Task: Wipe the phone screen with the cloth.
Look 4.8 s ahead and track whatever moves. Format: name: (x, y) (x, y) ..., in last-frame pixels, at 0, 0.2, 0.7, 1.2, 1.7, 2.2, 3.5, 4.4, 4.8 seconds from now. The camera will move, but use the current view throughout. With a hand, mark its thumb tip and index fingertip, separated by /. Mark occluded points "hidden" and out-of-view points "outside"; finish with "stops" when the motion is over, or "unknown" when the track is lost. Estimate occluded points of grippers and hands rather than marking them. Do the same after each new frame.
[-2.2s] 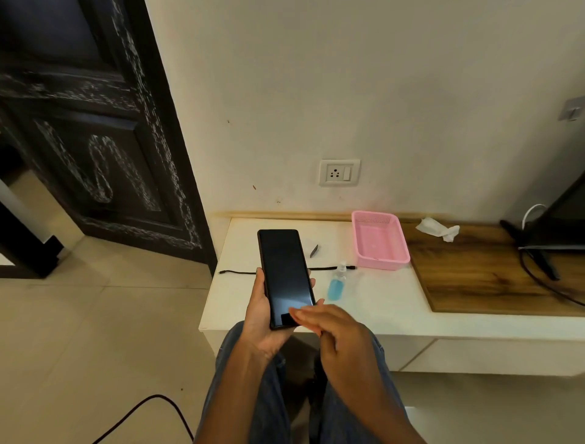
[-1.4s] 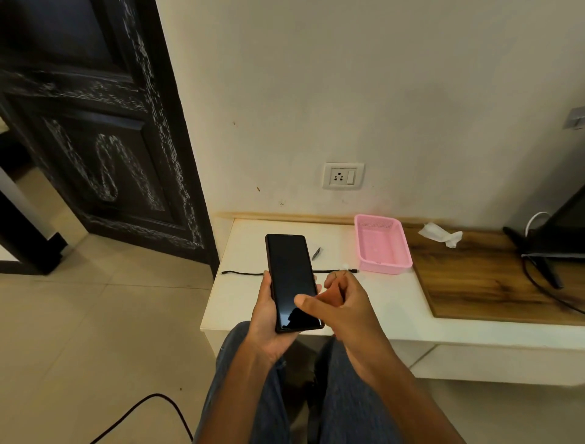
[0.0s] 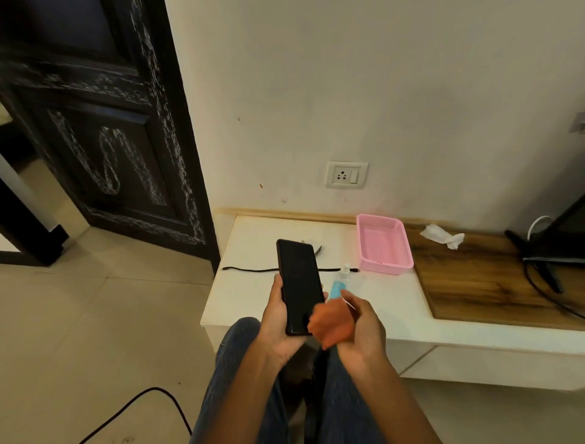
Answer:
black smartphone: (301, 286) (299, 289) (297, 286) (314, 287) (312, 275) (310, 278) (311, 289) (313, 286) (314, 284)
orange cleaning cloth: (331, 323) (341, 325) (350, 310) (347, 251) (314, 275) (308, 270) (302, 253) (296, 288) (294, 301)
left hand: (282, 273)/(319, 281) (278, 277)/(313, 279) (278, 273)/(310, 273) (296, 274)/(329, 278) (294, 265)/(330, 274) (291, 264)/(325, 271) (301, 271)/(332, 278) unknown
right hand: (336, 293)/(331, 297) (352, 300)/(346, 300) (351, 297)/(355, 305) (351, 250)/(350, 247) (377, 311)/(370, 275) (322, 300)/(303, 271) (318, 279)/(305, 254) unknown

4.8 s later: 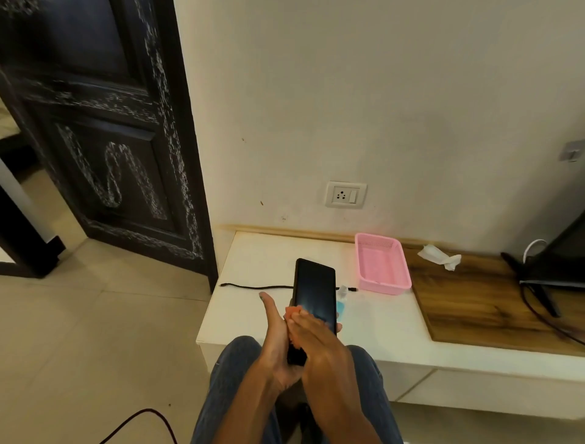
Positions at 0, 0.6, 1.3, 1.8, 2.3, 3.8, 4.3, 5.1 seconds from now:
black smartphone: (314, 304) (306, 301) (315, 304) (314, 309) (307, 301) (314, 312) (306, 305) (296, 295)
orange cleaning cloth: (292, 320) (304, 340) (325, 275) (322, 294) (303, 337) (319, 263) (280, 315) (341, 286)
left hand: (266, 294)/(320, 318) (283, 286)/(326, 302) (296, 289)/(329, 296) (297, 292)/(332, 302) (286, 285)/(324, 298) (307, 291)/(340, 298) (251, 295)/(307, 313) (273, 281)/(308, 282)
right hand: (315, 361)/(309, 324) (305, 359)/(293, 352) (338, 307)/(322, 279) (334, 326)/(324, 297) (309, 355)/(300, 346) (328, 281)/(314, 259) (309, 385)/(320, 351) (346, 283)/(343, 267)

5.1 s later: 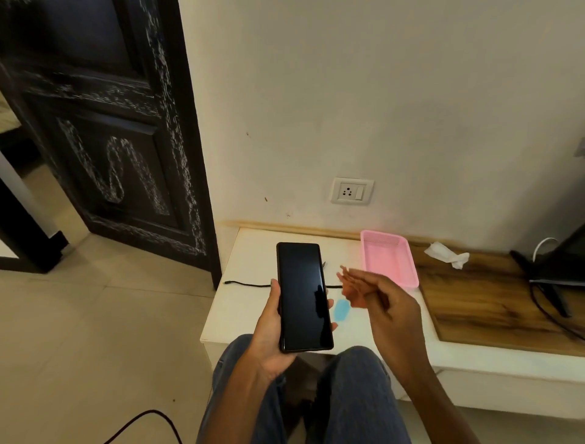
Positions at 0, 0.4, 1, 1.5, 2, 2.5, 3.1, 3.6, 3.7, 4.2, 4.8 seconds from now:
black smartphone: (303, 297) (311, 298) (302, 300) (301, 293) (301, 297) (300, 294) (305, 299) (305, 314) stops
orange cleaning cloth: (353, 289) (308, 254) (314, 340) (350, 352) (341, 349) (342, 347) (341, 353) (328, 362) (326, 361) (316, 351) (317, 345)
left hand: (281, 282)/(316, 283) (289, 283)/(322, 287) (279, 285)/(317, 292) (279, 279)/(309, 285) (282, 283)/(306, 290) (278, 281)/(302, 285) (284, 285)/(308, 295) (281, 291)/(307, 304) (278, 295)/(302, 306) (282, 292)/(299, 304) (280, 292)/(284, 302)
right hand: (358, 286)/(355, 269) (315, 274)/(306, 256) (323, 341)/(307, 342) (353, 337)/(343, 333) (327, 312)/(317, 319) (330, 312)/(316, 311) (329, 320)/(316, 322) (324, 334)/(314, 331) (324, 334)/(315, 331) (320, 331)/(312, 332) (320, 325)/(316, 327)

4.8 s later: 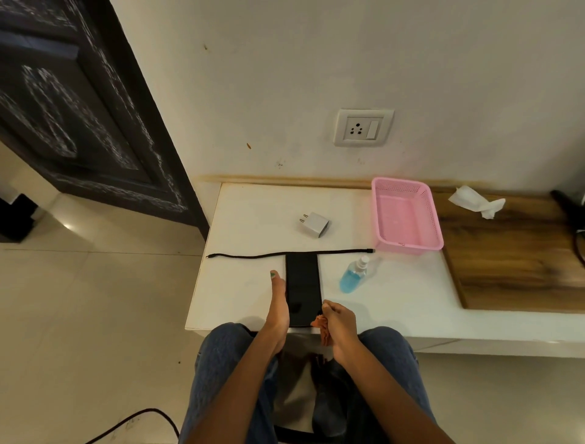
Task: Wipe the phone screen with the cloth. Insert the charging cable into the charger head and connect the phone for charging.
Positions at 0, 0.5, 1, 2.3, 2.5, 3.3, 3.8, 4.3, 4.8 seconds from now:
orange cleaning cloth: (322, 328) (335, 326) (379, 328) (391, 302) stops
white charger head: (315, 224) (315, 224) (315, 224) (315, 224) (315, 224) (313, 224) (237, 274) (225, 283) (223, 280)
left hand: (274, 273)/(281, 276) (329, 308)/(338, 313) (375, 315)/(376, 316) (344, 301)/(352, 303) (309, 292)/(320, 290) (264, 271)/(276, 267) (235, 269)/(242, 265) (216, 278)/(233, 284) (214, 272)/(229, 276)
right hand: (325, 304)/(320, 306) (341, 319)/(339, 302) (388, 318)/(396, 299) (409, 269)/(406, 271) (364, 238)/(356, 235) (308, 231)/(319, 219) (232, 283)/(234, 258) (226, 257)/(230, 245) (234, 214)/(230, 214)

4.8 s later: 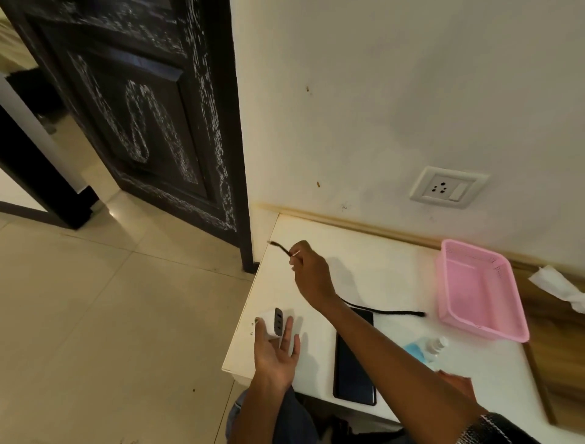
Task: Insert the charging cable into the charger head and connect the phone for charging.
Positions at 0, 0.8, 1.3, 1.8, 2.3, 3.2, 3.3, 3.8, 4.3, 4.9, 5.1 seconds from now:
white charger head: (271, 323) (272, 288) (323, 318) (334, 318) (355, 336) (431, 368) (441, 369) (459, 337) (464, 230) (440, 206) (440, 203)
black charging cable: (344, 302) (435, 424) outside outside outside outside outside outside (402, 335) (380, 289) (378, 288)
left hand: (265, 314)/(276, 319) (256, 279)/(288, 260) (295, 322)/(329, 251) (310, 318)/(336, 255) (338, 337)/(375, 282) (403, 346)/(436, 318) (420, 340)/(429, 312) (431, 311)/(407, 274) (427, 299)/(451, 328) (388, 297)/(402, 296) (382, 298)/(396, 296)
right hand: (297, 255)/(293, 254) (401, 374)/(393, 334) outside/(399, 403) (397, 419)/(399, 399) (386, 418)/(410, 413) outside/(526, 360) outside/(531, 337) (421, 374)/(473, 290) (433, 249)/(468, 217) (423, 216)/(442, 204) (424, 214)/(442, 202)

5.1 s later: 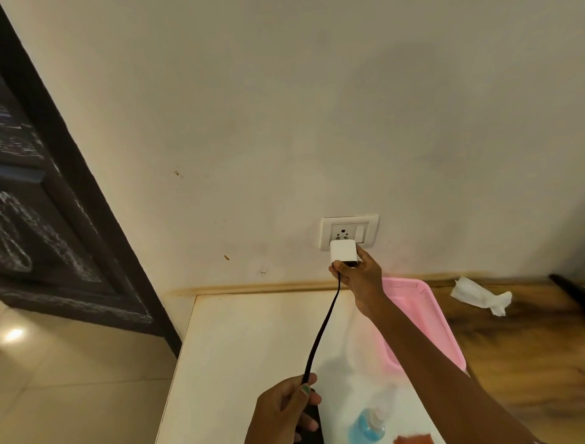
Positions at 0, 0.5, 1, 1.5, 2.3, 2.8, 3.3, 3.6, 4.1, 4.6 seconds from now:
black smartphone: (313, 430) (313, 430) (313, 430) (313, 430) (313, 430) (298, 436) (292, 437) (292, 435) (289, 441) (270, 433)
black charging cable: (311, 359) (309, 354) (305, 353) (307, 347) (322, 371) (338, 375) (345, 381) (341, 382) stops
left hand: (303, 384)/(317, 378) (294, 382)/(308, 376) (285, 389)/(299, 384) (284, 391)/(301, 387) (310, 411)/(325, 395) outside outside outside outside outside
right hand: (333, 266)/(348, 247) (337, 255)/(349, 245) (336, 255)/(359, 239) (340, 251)/(364, 244) outside outside outside outside outside outside

